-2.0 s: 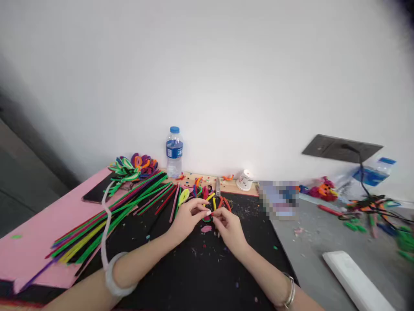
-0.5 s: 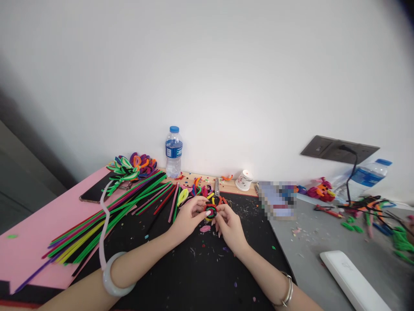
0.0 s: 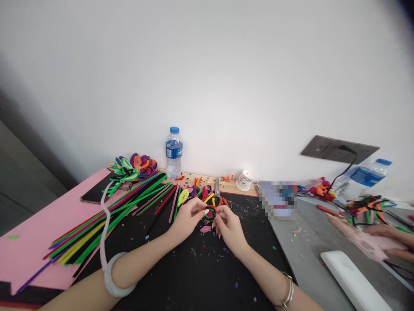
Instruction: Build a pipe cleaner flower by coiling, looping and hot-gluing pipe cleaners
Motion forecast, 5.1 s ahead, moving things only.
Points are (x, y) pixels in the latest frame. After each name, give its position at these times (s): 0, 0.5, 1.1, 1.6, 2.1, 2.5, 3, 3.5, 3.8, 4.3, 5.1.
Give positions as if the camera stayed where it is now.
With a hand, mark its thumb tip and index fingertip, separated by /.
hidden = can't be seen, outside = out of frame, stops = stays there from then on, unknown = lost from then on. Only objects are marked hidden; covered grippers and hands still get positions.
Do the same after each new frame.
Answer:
pink hot glue gun: (359, 239) (359, 239) (319, 218) (321, 208) (323, 195) (259, 205) (245, 214) stops
left hand: (208, 211)/(206, 210) (206, 207)/(204, 206) (207, 207)/(204, 205) (206, 207)/(204, 205) (206, 206)/(205, 201) (207, 208)/(205, 203) (209, 211)/(208, 206) (209, 212)/(207, 208) (209, 213)/(206, 212) stops
right hand: (216, 214)/(216, 216) (218, 214)/(215, 213) (321, 214)/(314, 209) unknown

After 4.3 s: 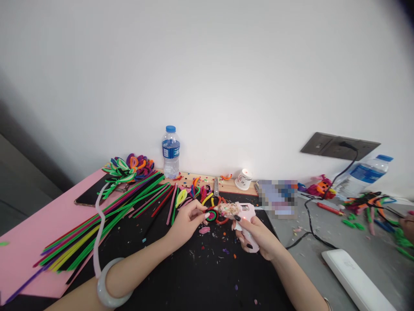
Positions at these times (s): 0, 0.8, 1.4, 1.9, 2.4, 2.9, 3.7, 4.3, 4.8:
pink hot glue gun: (243, 216) (243, 215) (243, 216) (245, 215) (242, 206) (241, 207) (241, 207) (283, 196) hidden
left hand: (208, 214)/(204, 214) (207, 213)/(205, 212) (207, 212)/(204, 211) (204, 209)/(203, 207) (204, 207)/(202, 200) (207, 211)/(206, 204) (211, 219)/(212, 212) stops
right hand: (238, 216)/(235, 227) (237, 215)/(236, 228) (237, 215)/(236, 228) (237, 215)/(238, 226) (248, 216)/(247, 206) (252, 210)/(252, 201) (249, 212)/(249, 203) (284, 206)/(287, 197) unknown

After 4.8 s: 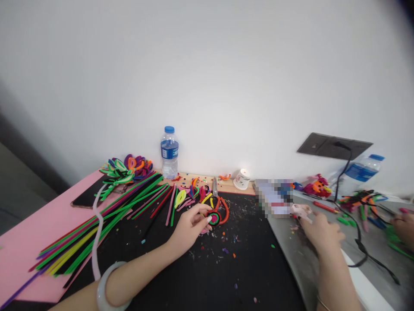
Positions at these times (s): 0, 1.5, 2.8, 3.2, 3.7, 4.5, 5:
green, pink and black pipe cleaner coil: (214, 219) (216, 224) (211, 225) stops
left hand: (211, 218)/(211, 212) (212, 223)/(215, 221) stops

